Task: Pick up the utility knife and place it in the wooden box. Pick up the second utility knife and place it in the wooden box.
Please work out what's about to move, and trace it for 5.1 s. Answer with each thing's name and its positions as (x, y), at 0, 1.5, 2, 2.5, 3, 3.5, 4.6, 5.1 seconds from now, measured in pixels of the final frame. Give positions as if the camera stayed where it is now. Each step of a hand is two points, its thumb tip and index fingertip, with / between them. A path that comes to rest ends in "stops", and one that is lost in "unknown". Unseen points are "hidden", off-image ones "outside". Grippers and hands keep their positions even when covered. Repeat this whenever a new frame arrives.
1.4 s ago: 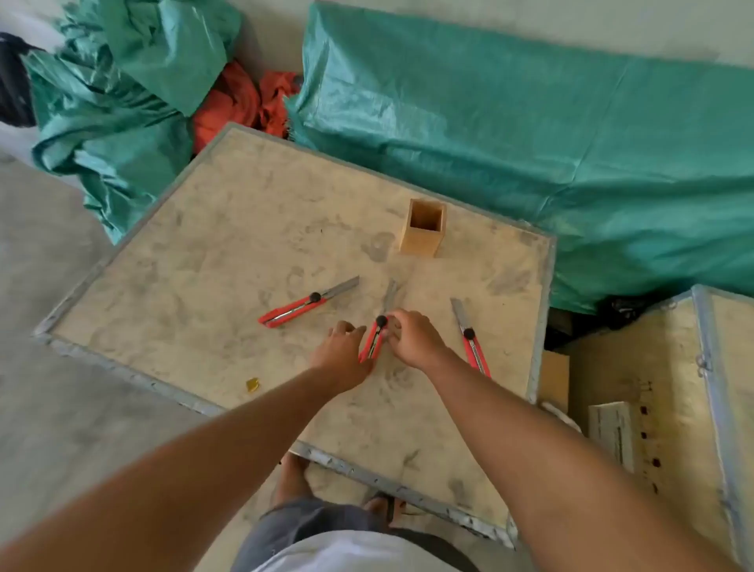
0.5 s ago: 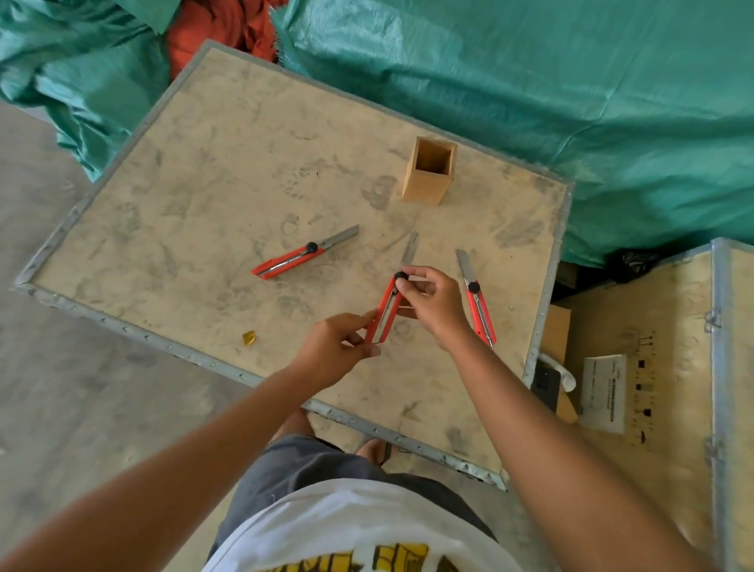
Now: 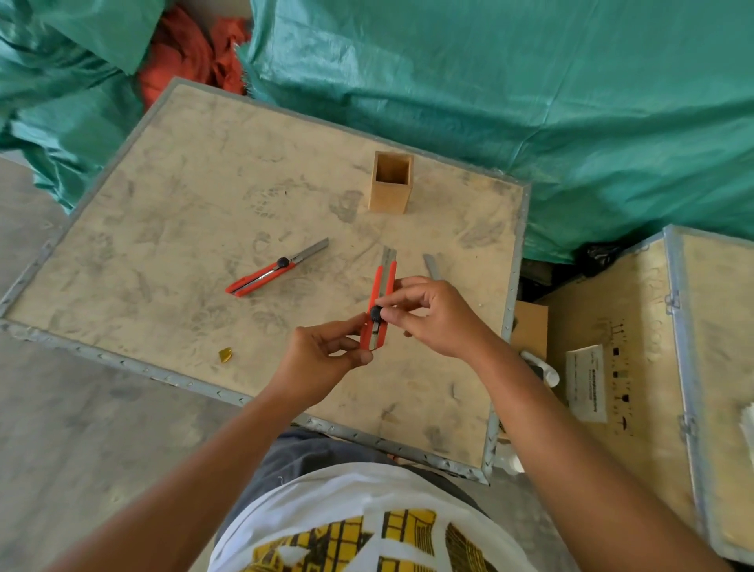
red utility knife: (381, 301) (409, 199) (419, 142) (406, 165) stops
red utility knife: (273, 269) (273, 269) (273, 269) (273, 269) (273, 269) (267, 269) (351, 264) (385, 256)
left hand: (369, 356)/(368, 316) (386, 247)/(389, 212) (379, 180)/(369, 153) (381, 177)/(375, 160) (284, 226)/(282, 221) (247, 292)/(248, 277) (334, 320)/(334, 286) (368, 321)/(366, 281)
right hand: (382, 312)/(375, 304) (413, 201)/(413, 181) (424, 147)/(419, 133) (413, 171)/(408, 154) (343, 225)/(340, 218) (276, 267)/(284, 258) (354, 266)/(348, 252) (370, 286)/(381, 277)

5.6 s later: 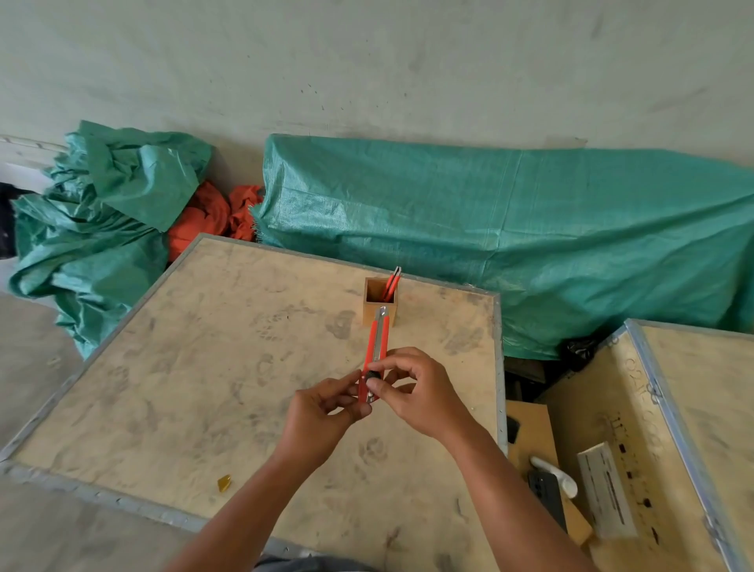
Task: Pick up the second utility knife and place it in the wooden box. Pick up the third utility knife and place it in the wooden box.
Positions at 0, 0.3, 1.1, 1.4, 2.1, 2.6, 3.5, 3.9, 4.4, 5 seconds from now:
red utility knife: (376, 351) (385, 340) (390, 269) (384, 283) stops
red utility knife: (438, 404) (438, 404) (438, 404) (438, 404) (438, 404) (443, 411) (419, 382) (379, 357) (353, 347) (381, 312)
left hand: (367, 412)/(363, 372) (373, 397)/(372, 361) (372, 299)/(361, 282) (368, 302)/(364, 288) (420, 392)/(412, 377) (452, 447)/(451, 433) (410, 419)/(409, 395) (366, 399)/(369, 369) (334, 389)/(343, 362) (362, 345)/(371, 321)
right hand: (369, 381)/(371, 366) (380, 350)/(384, 351) (392, 276)/(389, 267) (390, 290)/(386, 281) (447, 353)/(439, 343) (442, 402)/(430, 392) (425, 377)/(417, 367) (381, 386)/(371, 370) (344, 379)/(352, 370) (380, 320)/(380, 316)

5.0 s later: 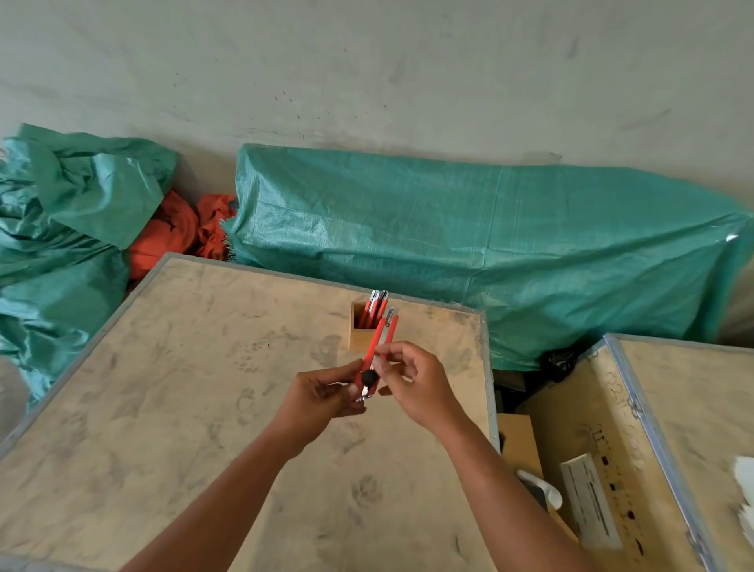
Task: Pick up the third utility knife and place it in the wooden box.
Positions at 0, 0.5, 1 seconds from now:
red utility knife: (377, 354) (389, 291) (373, 303)
left hand: (358, 391)/(367, 365) (361, 318)/(370, 303) (356, 331)/(354, 311)
right hand: (377, 363)/(375, 357) (387, 303)/(386, 289) (374, 325)/(368, 309)

